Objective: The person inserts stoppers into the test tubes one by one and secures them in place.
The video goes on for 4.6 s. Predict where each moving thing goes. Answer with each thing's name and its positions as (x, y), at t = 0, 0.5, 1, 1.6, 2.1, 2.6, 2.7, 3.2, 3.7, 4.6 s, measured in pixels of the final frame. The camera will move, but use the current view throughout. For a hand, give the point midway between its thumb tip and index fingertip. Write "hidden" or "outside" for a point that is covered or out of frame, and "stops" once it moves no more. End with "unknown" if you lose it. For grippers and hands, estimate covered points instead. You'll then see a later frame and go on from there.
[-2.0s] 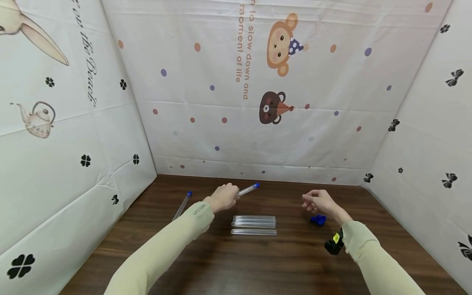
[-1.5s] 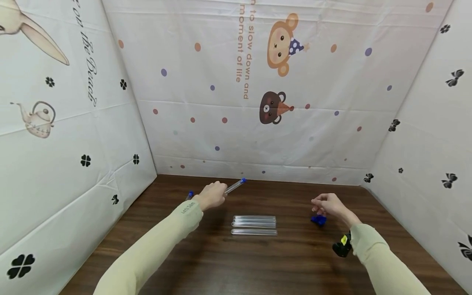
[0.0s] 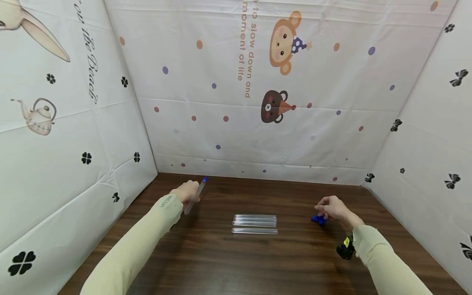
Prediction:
clear test tube with blue stopper: (196, 196) (191, 203) (190, 209) stops
left hand: (197, 201) (194, 206) (195, 210) (193, 212) (192, 212) (193, 212) (194, 210) (216, 202) (241, 213) (249, 219)
right hand: (320, 211) (321, 212) (321, 213) (321, 213) (321, 214) (322, 213) (322, 213) (324, 213) (325, 215) (324, 219)

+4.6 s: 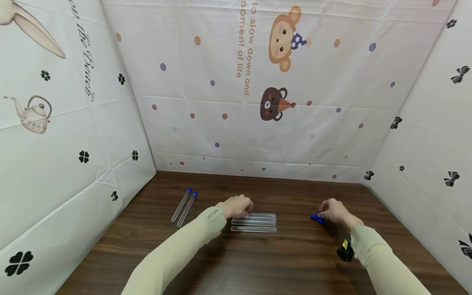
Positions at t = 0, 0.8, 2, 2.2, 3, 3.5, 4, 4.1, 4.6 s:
clear test tube: (254, 215) (254, 212) (250, 195) (250, 195) (251, 195) (252, 195) stops
blue stopper: (314, 216) hidden hidden hidden hidden (297, 189) (294, 191) stops
left hand: (248, 217) (247, 214) (249, 198) (248, 198) (249, 198) (251, 198) stops
right hand: (323, 217) (321, 212) (312, 192) (308, 193) (302, 191) (299, 193) (298, 193) stops

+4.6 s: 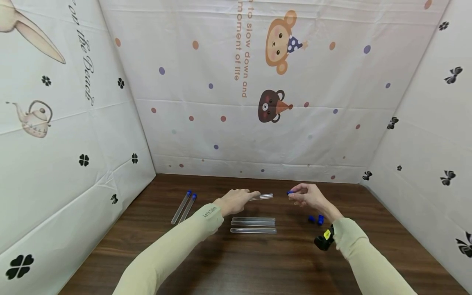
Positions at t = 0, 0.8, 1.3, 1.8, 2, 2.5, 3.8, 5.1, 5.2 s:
blue stopper: (289, 193) (285, 194) (282, 195) (280, 195) (279, 195) (278, 197) (273, 197) stops
right hand: (293, 195) (289, 197) (286, 198) (283, 198) (282, 198) (282, 199) stops

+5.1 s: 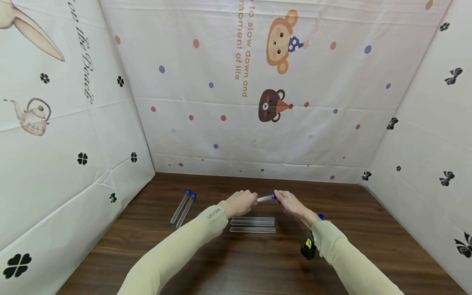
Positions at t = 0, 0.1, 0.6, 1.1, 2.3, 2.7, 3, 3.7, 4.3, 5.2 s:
clear test tube: (256, 201) (256, 201) (257, 200) (258, 198) (258, 198) (256, 194) (251, 192) (238, 190) (231, 191) (221, 190)
blue stopper: (274, 196) (274, 196) (275, 195) (276, 194) (275, 194) (273, 188) (266, 184) (252, 180) (244, 178) (233, 177)
left hand: (256, 206) (256, 207) (257, 206) (257, 203) (257, 203) (254, 200) (249, 199) (237, 197) (231, 197) (221, 196)
right hand: (278, 199) (278, 199) (280, 198) (281, 196) (280, 196) (284, 192) (290, 192) (304, 195) (313, 198) (320, 200)

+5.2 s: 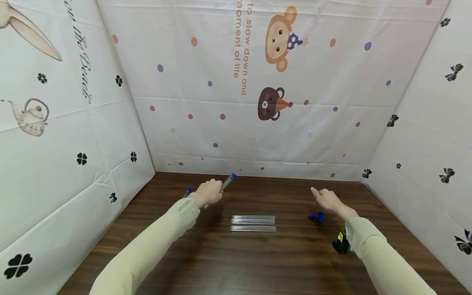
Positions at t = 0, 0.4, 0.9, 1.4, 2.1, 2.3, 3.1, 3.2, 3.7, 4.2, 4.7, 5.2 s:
clear test tube: (221, 189) (216, 191) (209, 193) (204, 197) (196, 202) (195, 204) hidden hidden hidden hidden hidden (195, 209)
blue stopper: (233, 175) (228, 176) (221, 177) (214, 182) (205, 187) (204, 189) hidden hidden hidden hidden hidden (202, 195)
left hand: (221, 195) (216, 195) (210, 196) (204, 199) (197, 204) (197, 206) (197, 206) (197, 207) (197, 208) (199, 203) (214, 200) (241, 209)
right hand: (320, 198) (320, 199) (321, 200) (320, 201) (320, 204) (320, 204) (320, 205) (320, 205) (320, 207) (320, 210) stops

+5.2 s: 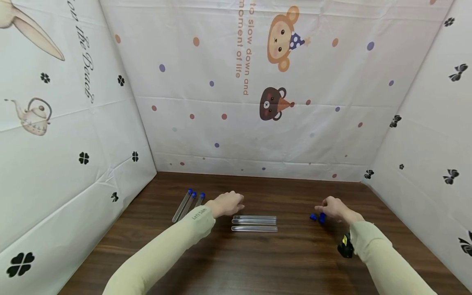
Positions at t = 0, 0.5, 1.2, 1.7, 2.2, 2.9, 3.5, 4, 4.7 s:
clear test tube: (254, 217) (254, 217) (255, 217) (255, 218) (254, 214) (254, 205) (252, 203) (254, 199) (255, 199)
blue stopper: (313, 216) (313, 216) (312, 218) (313, 217) (312, 209) (310, 198) (311, 196) (306, 189) (295, 191)
left hand: (243, 210) (249, 218) (251, 220) (250, 220) (250, 217) (251, 208) (252, 206) (253, 203) (254, 203)
right hand: (323, 214) (323, 215) (316, 218) (316, 222) (316, 214) (314, 203) (312, 200) (308, 191) (300, 194)

